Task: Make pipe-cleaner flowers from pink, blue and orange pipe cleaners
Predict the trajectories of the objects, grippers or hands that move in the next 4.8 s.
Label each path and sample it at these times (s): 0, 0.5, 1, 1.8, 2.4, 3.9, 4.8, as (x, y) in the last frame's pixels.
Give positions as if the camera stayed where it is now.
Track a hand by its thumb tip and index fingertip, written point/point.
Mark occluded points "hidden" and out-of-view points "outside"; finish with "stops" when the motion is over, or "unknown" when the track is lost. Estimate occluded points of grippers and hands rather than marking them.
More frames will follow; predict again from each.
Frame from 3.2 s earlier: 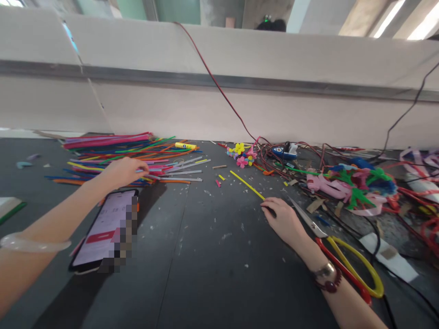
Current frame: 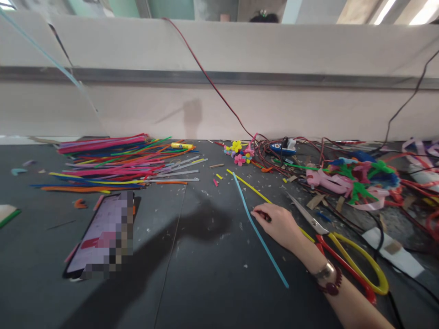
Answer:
light blue pipe cleaner: hidden hidden (228, 228) (200, 257) (209, 268) (199, 260) (187, 272)
right hand: (256, 213)/(254, 215) (257, 213)/(253, 214) (255, 215)/(251, 217) (256, 227)/(253, 234) (245, 225)/(238, 223) (247, 238)/(244, 236) (249, 223)/(243, 221)

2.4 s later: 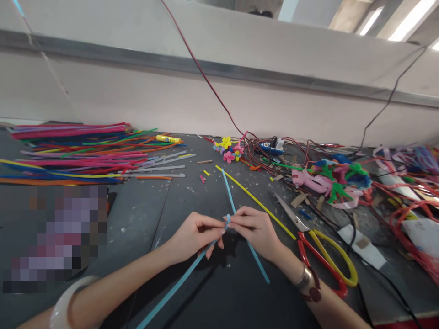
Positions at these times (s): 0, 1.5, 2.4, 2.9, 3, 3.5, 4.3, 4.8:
light blue pipe cleaner: (189, 271) (177, 264) (164, 277) (224, 221) (224, 223) (223, 228) (164, 269) (167, 267)
left hand: (227, 230)/(227, 243) (233, 238)/(231, 250) (227, 224)/(227, 237) (222, 238)/(222, 247) (221, 241)/(221, 248) (222, 238)/(219, 242) (230, 230)/(227, 235) (228, 228)/(225, 236)
right hand: (230, 224)/(223, 222) (232, 237)/(228, 235) (234, 222)/(228, 219) (230, 231)/(222, 225) (230, 232)/(221, 224) (231, 233)/(229, 238) (233, 225)/(229, 230) (235, 228)/(227, 223)

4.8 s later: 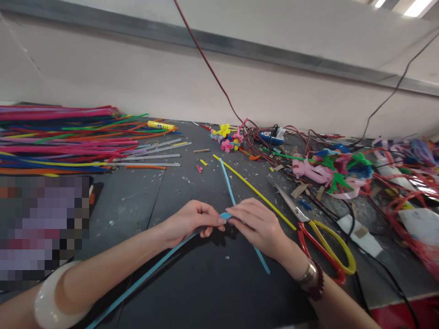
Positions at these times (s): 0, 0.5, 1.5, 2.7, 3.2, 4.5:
light blue pipe cleaner: (159, 264) (195, 270) (223, 272) (258, 268) (254, 249) (258, 264)
left hand: (227, 221)/(223, 229) (225, 228)/(229, 225) (229, 236)/(221, 223) (223, 211)/(223, 214) (224, 210)/(223, 215) (225, 214)/(219, 221)
right hand: (234, 220)/(226, 215) (237, 219)/(229, 217) (230, 223)/(225, 227) (226, 221)/(223, 233) (227, 221)/(224, 231) (224, 224)/(222, 228)

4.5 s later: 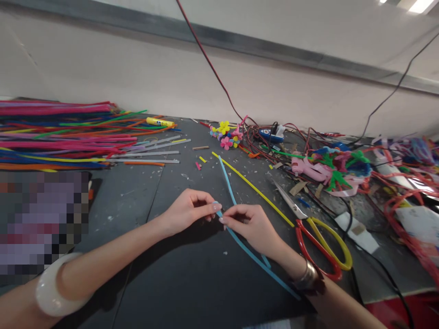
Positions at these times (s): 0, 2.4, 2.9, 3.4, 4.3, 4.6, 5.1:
light blue pipe cleaner: (255, 259) (183, 224) (193, 227) (193, 231) (178, 238) (196, 211) (202, 218)
red and yellow handled scissors: (307, 227) hidden (247, 268) (275, 247) (305, 223) stops
left hand: (223, 210)/(217, 218) (197, 214)/(201, 223) (202, 226)/(206, 237) (203, 227)/(206, 241) (194, 246)/(217, 244) (191, 217)/(202, 216) (208, 229)/(210, 240)

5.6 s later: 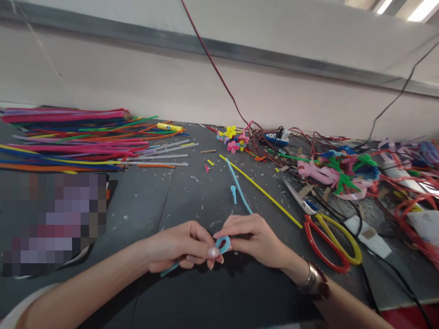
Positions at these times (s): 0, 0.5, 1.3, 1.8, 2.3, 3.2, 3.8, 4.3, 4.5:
light blue pipe cleaner: (209, 252) (209, 257) (218, 226) (216, 220) (216, 219) (215, 225) (207, 232) (200, 232) (202, 244)
left hand: (220, 254)/(219, 263) (218, 270)/(217, 265) (216, 237)/(217, 241) (213, 227)/(219, 230) (214, 228)/(222, 229) (216, 232)/(214, 224) (214, 236)/(211, 224) (213, 224)/(216, 220) (214, 232)/(215, 223)
right hand: (224, 247)/(213, 237) (222, 262)/(211, 252) (215, 225)/(221, 232) (219, 226)/(215, 221) (222, 224)/(211, 218) (222, 225)/(217, 227) (219, 224)/(216, 230) (231, 228)/(222, 224) (231, 229)/(219, 225)

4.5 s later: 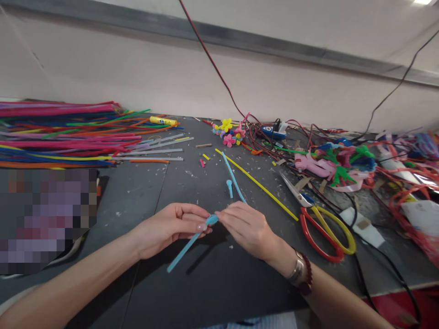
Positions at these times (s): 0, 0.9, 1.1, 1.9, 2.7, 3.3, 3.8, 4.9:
light blue pipe cleaner: (195, 239) (213, 241) (210, 220) (215, 219) (225, 244) (212, 239) (212, 225) (212, 225)
left hand: (207, 226)/(209, 218) (208, 222)/(207, 223) (209, 219)/(208, 220) (208, 215)/(205, 217) (208, 222)/(201, 225) (210, 235)/(203, 234) (212, 221)/(208, 218) (211, 222)/(207, 230)
right hand: (225, 223)/(213, 220) (209, 236)/(207, 239) (214, 229)/(212, 235) (215, 223)/(210, 224) (218, 233)/(212, 236) (215, 245)/(217, 247) (220, 234)/(216, 235) (218, 229)/(220, 237)

